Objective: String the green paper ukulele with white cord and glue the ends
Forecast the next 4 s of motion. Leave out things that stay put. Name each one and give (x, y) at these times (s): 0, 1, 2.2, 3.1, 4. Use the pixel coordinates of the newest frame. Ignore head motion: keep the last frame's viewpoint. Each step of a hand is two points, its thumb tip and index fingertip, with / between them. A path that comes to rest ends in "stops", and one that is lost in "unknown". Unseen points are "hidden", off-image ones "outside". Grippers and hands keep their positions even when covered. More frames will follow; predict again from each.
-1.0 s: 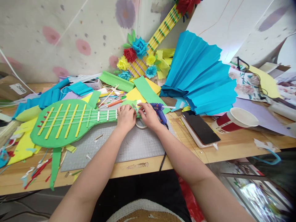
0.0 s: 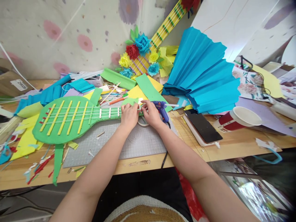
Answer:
right hand: (143, 108)/(140, 102) (141, 109)/(136, 105) (140, 109)/(136, 107) (140, 106)/(138, 102) (141, 110)/(138, 110)

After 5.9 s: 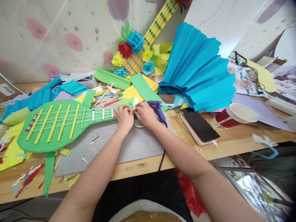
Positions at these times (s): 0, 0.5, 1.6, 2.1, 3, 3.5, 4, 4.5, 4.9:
right hand: (135, 111)/(134, 113) (134, 111)/(133, 112) (137, 111)/(133, 109) (140, 110)/(137, 111) (142, 111)/(139, 109) (139, 111)/(138, 110) (139, 110)/(137, 108) (138, 111)/(137, 111) (138, 111)/(137, 112)

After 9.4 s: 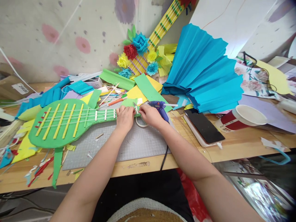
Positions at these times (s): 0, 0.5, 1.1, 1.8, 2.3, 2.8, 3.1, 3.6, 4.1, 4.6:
right hand: (140, 111)/(139, 112) (141, 112)/(140, 112) (140, 112)/(138, 114) (139, 112)/(137, 114) (138, 111)/(137, 112) (136, 110)/(136, 112) (136, 110)/(136, 110) (135, 110)/(134, 112) (136, 111)/(133, 112) (139, 111)/(136, 108)

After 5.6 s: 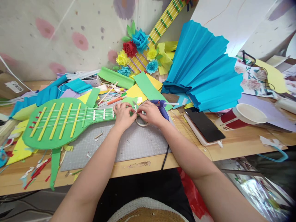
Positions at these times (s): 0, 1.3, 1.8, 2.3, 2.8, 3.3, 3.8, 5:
right hand: (139, 113)/(137, 114) (138, 111)/(136, 112) (138, 112)/(136, 111) (142, 109)/(141, 111) (142, 109)/(141, 110) (139, 108)/(141, 109) (141, 108)/(141, 108) (134, 110)/(135, 111)

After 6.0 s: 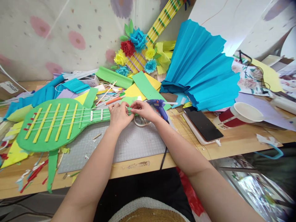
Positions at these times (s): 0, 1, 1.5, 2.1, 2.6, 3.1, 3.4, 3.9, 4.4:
right hand: (129, 111)/(131, 108) (132, 112)/(131, 111) (134, 108)/(132, 105) (136, 108)/(133, 107) (135, 111)/(134, 113) (133, 112)/(133, 113) (134, 111)/(132, 113) (136, 111)/(135, 112) (137, 109)/(135, 109)

